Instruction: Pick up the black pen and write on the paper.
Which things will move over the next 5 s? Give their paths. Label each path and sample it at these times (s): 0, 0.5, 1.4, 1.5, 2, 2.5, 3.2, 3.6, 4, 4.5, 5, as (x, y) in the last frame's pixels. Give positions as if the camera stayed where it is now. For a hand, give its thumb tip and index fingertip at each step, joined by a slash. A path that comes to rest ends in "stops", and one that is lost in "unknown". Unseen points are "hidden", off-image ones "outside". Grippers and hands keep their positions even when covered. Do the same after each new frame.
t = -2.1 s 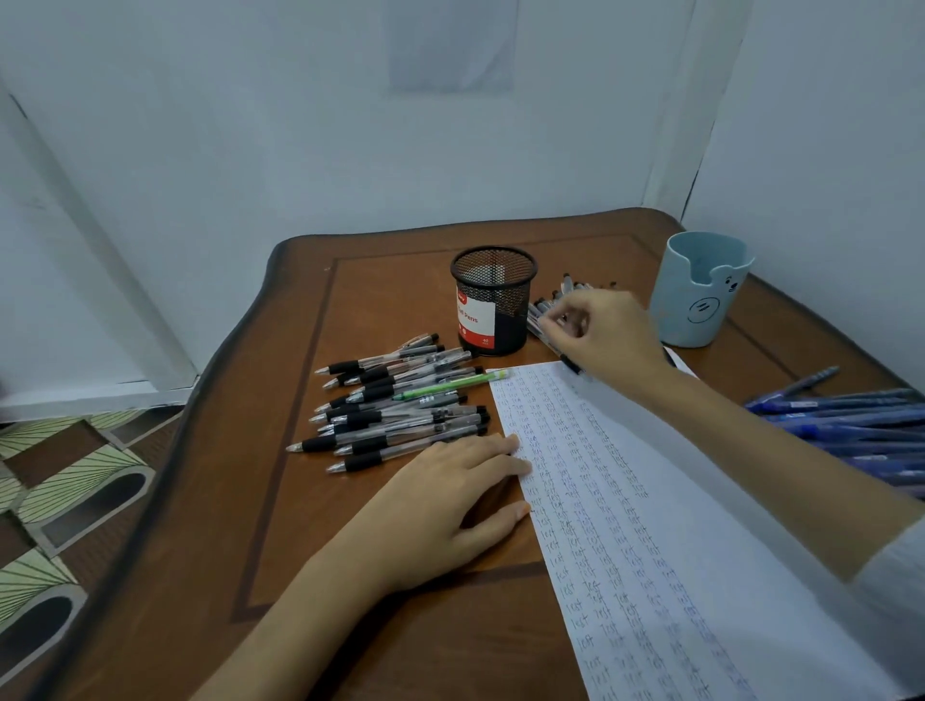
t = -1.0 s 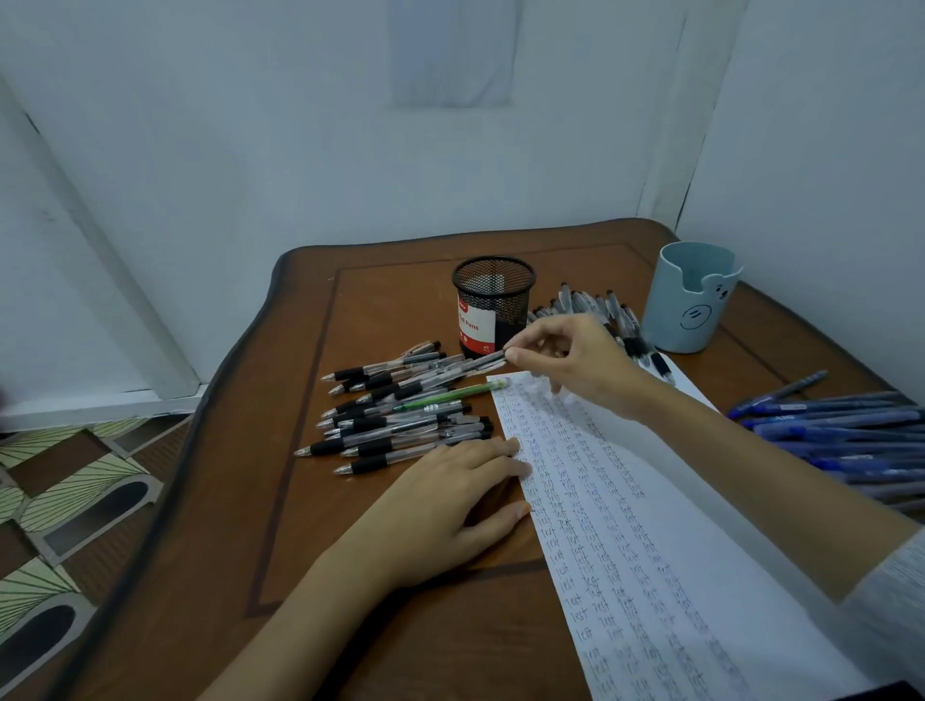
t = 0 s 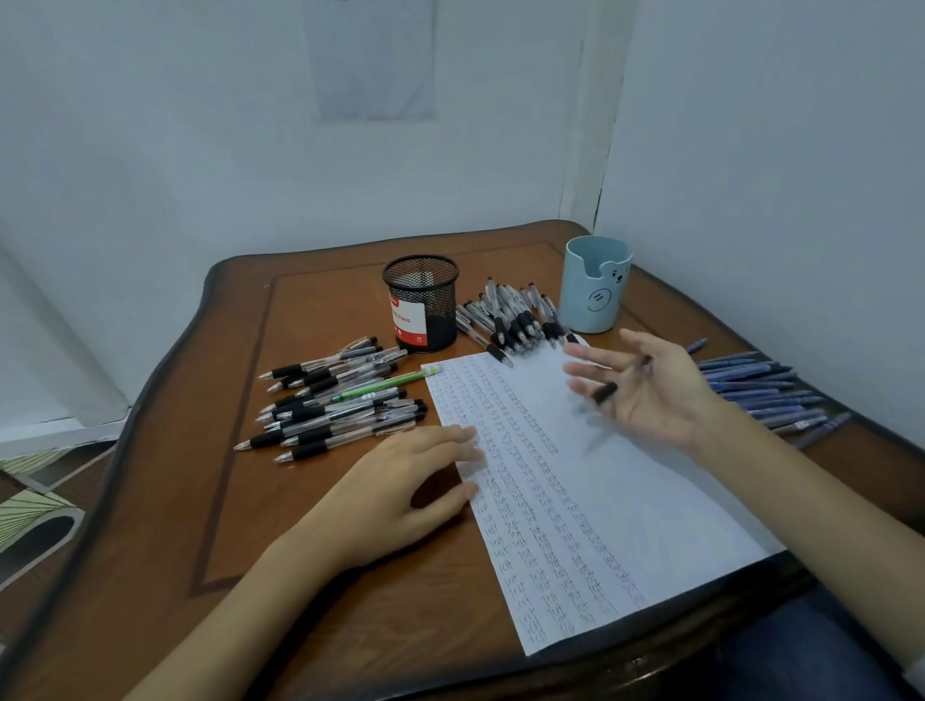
clear pen with black grip: (619, 380) (610, 383) (606, 392) (608, 391) (609, 389) (614, 387) (606, 401) (595, 408) (549, 347) (532, 311) hidden
left hand: (474, 487)/(488, 455) (501, 525)/(518, 487) (501, 524)/(517, 488) (501, 524)/(517, 488) (501, 525)/(517, 487) (502, 526)/(518, 489) (491, 508)/(506, 472) (491, 508)/(504, 470) (487, 502)/(502, 467) (482, 495)/(493, 459) (482, 492)/(492, 459)
right hand: (614, 335)/(570, 351) (560, 368)/(564, 393) (556, 414)/(578, 427) (557, 413)/(578, 423) (557, 414)/(578, 419) (560, 413)/(580, 419) (587, 350)/(556, 369) (561, 375)/(555, 364) (549, 351)/(544, 340) (535, 299)/(537, 307) (429, 346)/(421, 341)

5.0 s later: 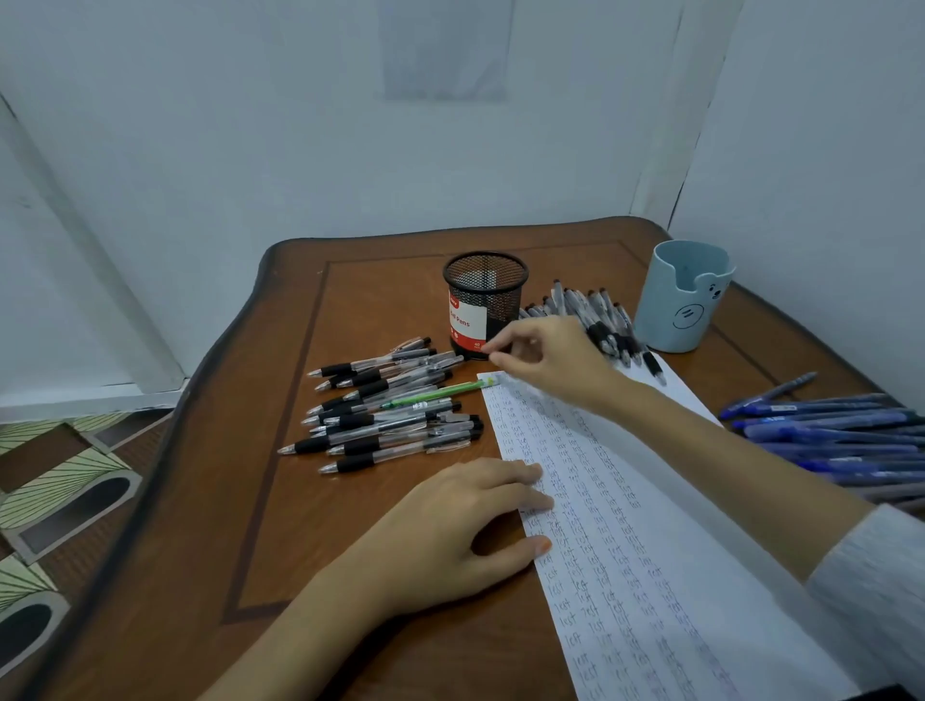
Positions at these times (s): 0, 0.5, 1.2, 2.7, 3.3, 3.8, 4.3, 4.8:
clear pen with black grip: (405, 376) (403, 379) (626, 387) (712, 442) (711, 442) (721, 440) (725, 436) (716, 446)
right hand: (491, 356)/(481, 349) (459, 364)/(455, 355) (625, 300)/(612, 285) (637, 449)/(675, 478) (642, 455)/(677, 476) (646, 452)/(678, 470) (647, 444)/(682, 467) (688, 394)/(654, 394)

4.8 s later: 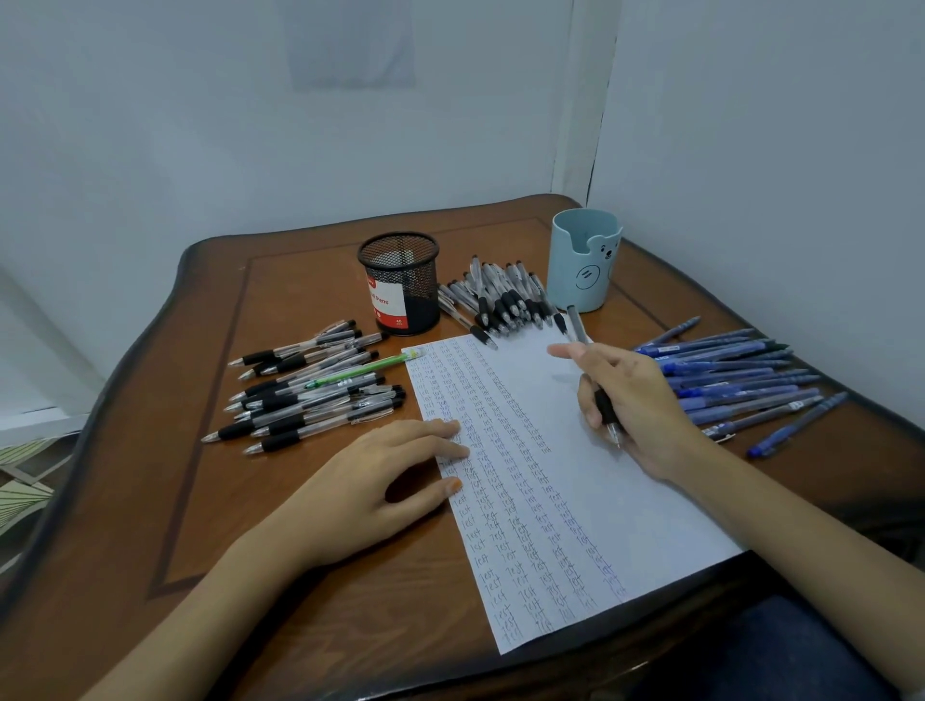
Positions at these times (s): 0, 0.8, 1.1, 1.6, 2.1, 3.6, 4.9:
clear pen with black grip: (594, 380) (555, 338) (520, 280) (520, 287) hidden hidden hidden
clear pen with black grip: hidden hidden hidden (324, 409) (324, 409) (602, 360) (601, 376)
right hand: (576, 341)/(551, 345) (546, 346)/(545, 303) (517, 298)/(518, 269) (517, 267)/(512, 269) (387, 377)/(384, 372) (592, 278)/(578, 271) (549, 368)/(555, 397)

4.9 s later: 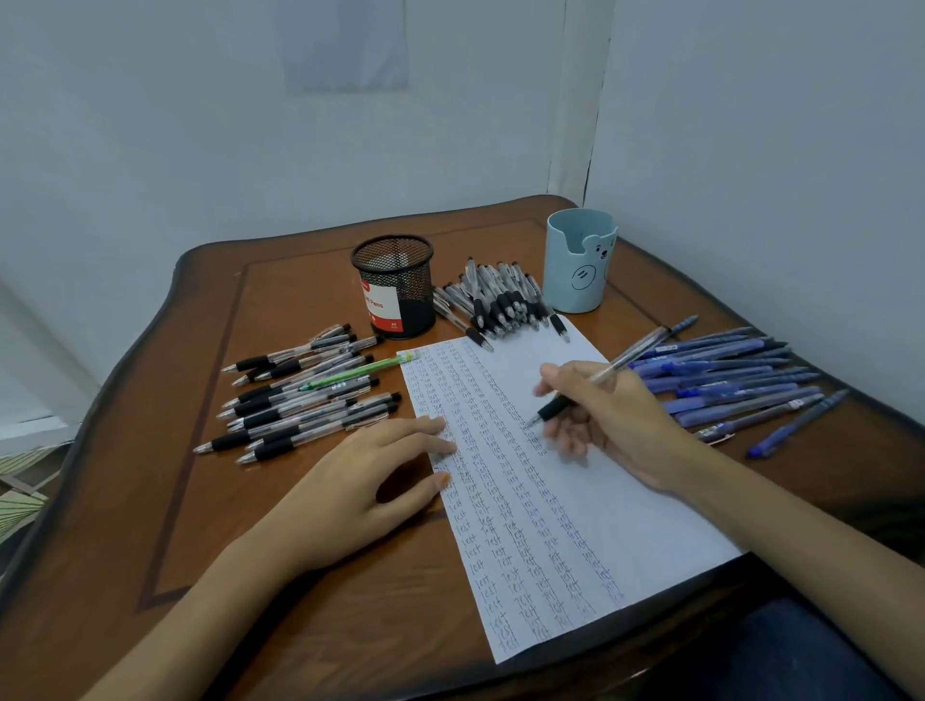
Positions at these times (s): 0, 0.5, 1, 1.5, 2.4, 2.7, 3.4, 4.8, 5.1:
clear pen with black grip: (596, 377) (601, 387) (604, 385) (604, 385) (625, 374) (596, 387) (596, 398) (442, 304) (442, 304)
right hand: (543, 370)/(550, 399) (542, 405)/(573, 423) (545, 409)/(572, 421) (548, 410)/(579, 421) (558, 372)/(591, 405) (577, 345)/(549, 364) (577, 360)/(550, 381) (416, 326)/(426, 323) (385, 392)/(375, 384)

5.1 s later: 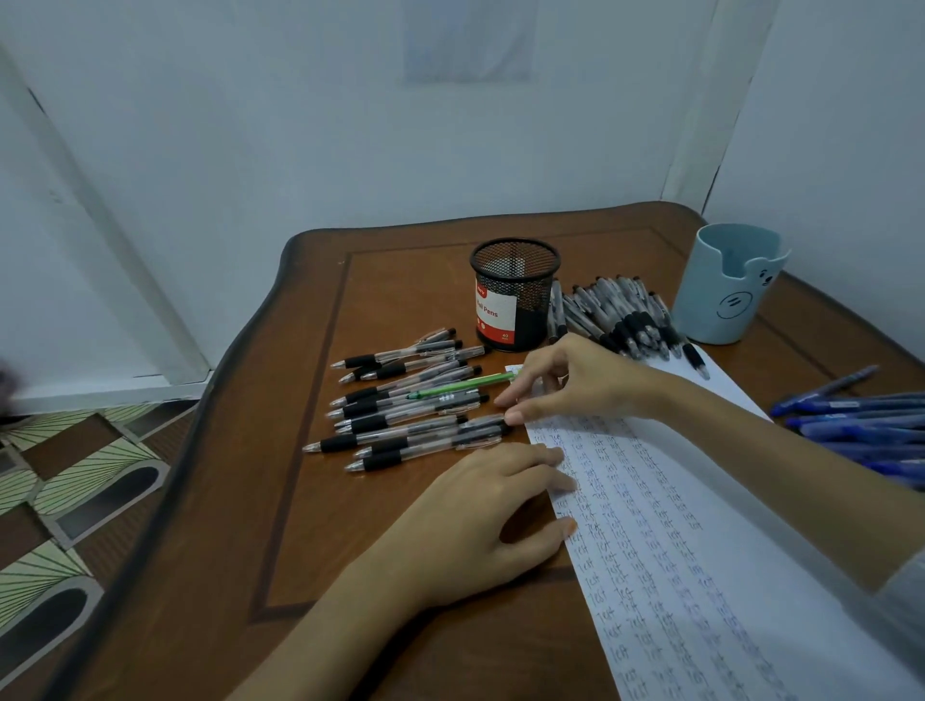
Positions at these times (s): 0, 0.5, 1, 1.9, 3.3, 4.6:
clear pen with black grip: (431, 437) (495, 393) (819, 377) (807, 437) (774, 451) (818, 441)
right hand: (505, 415)/(490, 404) (562, 358)/(558, 364) (796, 278)/(791, 285) (723, 416)/(742, 450) (692, 468)/(733, 503) (719, 424)/(762, 473)

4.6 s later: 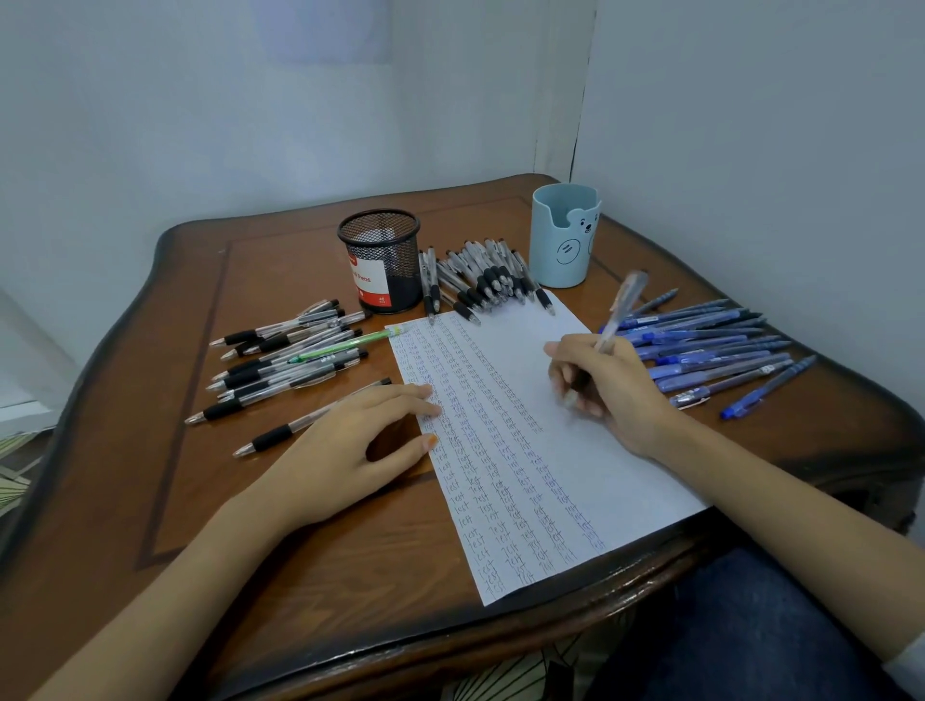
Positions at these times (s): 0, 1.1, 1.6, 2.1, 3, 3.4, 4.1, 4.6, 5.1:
clear pen with black grip: (604, 340) (550, 357) (492, 274) (456, 274) hidden hidden hidden hidden hidden
clear pen with black grip: (312, 419) (312, 419) (312, 419) (312, 419) (328, 406) (549, 339) (574, 342) (586, 356) (593, 360)
left hand: (431, 440)/(448, 410) (434, 440)/(450, 410) (432, 435)/(448, 406) (433, 434)/(448, 402) (338, 413)/(344, 365) (428, 408)/(433, 368) (513, 471)/(523, 429) (511, 475)/(525, 437) (511, 477)/(524, 438)
right hand: (544, 342)/(570, 371) (533, 356)/(539, 343) (497, 284)/(493, 265) (451, 262)/(454, 256) (386, 376)/(381, 379) (528, 255)/(519, 264) (578, 297)/(551, 337) (512, 365)/(552, 395) (542, 379)/(570, 402)

